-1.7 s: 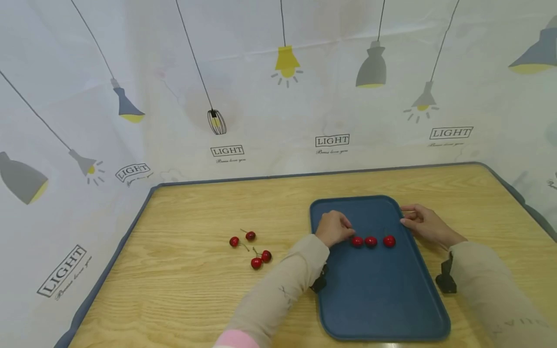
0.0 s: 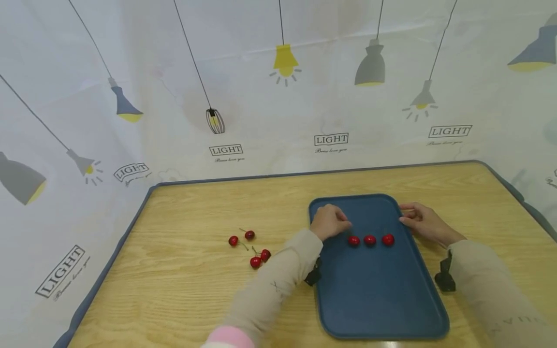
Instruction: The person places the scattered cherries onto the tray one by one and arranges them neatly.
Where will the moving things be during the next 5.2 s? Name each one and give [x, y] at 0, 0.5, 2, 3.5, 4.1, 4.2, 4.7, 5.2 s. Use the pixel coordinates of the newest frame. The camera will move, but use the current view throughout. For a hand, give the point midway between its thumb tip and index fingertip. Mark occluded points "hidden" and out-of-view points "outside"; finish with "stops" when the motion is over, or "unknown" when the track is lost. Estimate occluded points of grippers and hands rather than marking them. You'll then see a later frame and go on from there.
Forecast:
red cherry: [265, 255] [265, 255] [265, 255] [275, 251] [275, 252] [275, 251] [277, 249] [269, 244]
left hand: [346, 221] [326, 210] [265, 245] [270, 249] [270, 251] [270, 251] [271, 247] [268, 236]

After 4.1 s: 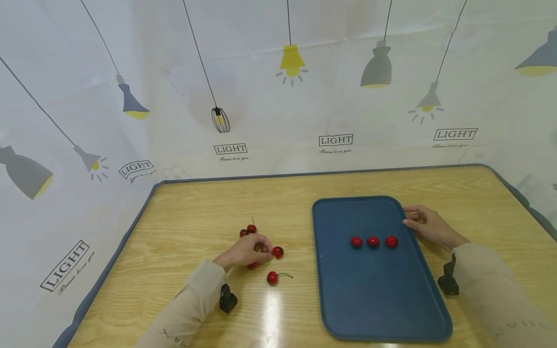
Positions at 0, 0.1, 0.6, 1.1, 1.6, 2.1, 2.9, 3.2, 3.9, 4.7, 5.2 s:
red cherry: [278, 251] [278, 250] [280, 248] [272, 243] [278, 239] [286, 242] [302, 243] [300, 248] [331, 251] [342, 245] [342, 242]
left hand: [273, 251] [273, 251] [274, 247] [271, 235] [278, 229] [285, 230] [298, 231] [306, 232] [331, 235] [341, 229] [341, 227]

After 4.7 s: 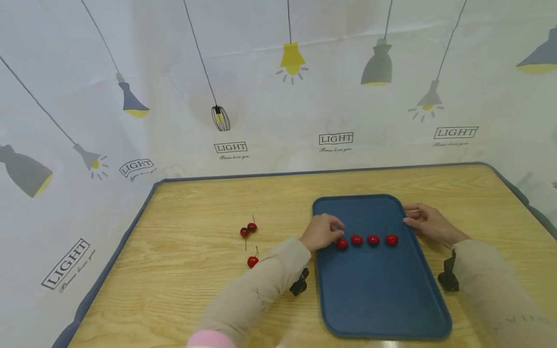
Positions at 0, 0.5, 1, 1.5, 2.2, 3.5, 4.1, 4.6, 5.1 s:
left hand: [341, 228] [341, 225] [341, 225] [339, 225] [339, 225] [294, 218] [262, 219] [260, 225] [260, 226]

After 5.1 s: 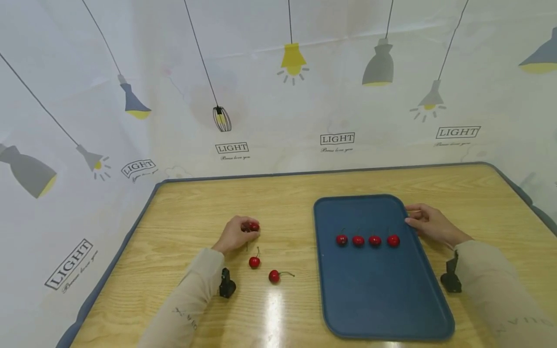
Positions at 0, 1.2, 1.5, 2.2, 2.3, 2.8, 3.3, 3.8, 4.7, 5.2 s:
red cherry: [254, 227] [254, 228] [256, 226] [261, 225] [262, 225] [264, 223] [262, 222] [265, 220] [294, 234] [309, 244]
left hand: [261, 227] [259, 229] [259, 227] [262, 227] [262, 227] [262, 225] [261, 218] [266, 214] [294, 221] [314, 228]

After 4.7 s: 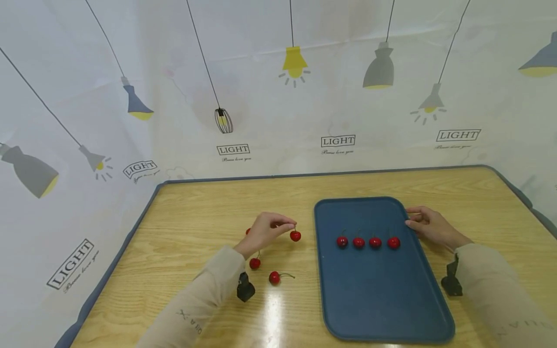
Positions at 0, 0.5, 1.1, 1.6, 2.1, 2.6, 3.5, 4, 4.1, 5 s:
red cherry: [295, 235] [310, 245] [334, 259] [364, 266] [387, 279] [400, 283] [408, 279] stops
left hand: [295, 223] [314, 230] [342, 241] [367, 248] [387, 262] [395, 263] stops

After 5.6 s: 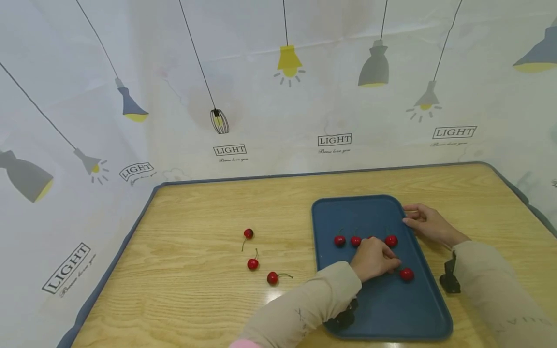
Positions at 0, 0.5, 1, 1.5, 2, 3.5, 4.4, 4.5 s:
left hand: [394, 259] [388, 255] [357, 248] [318, 244] [284, 243] [264, 249] [268, 250] [270, 249]

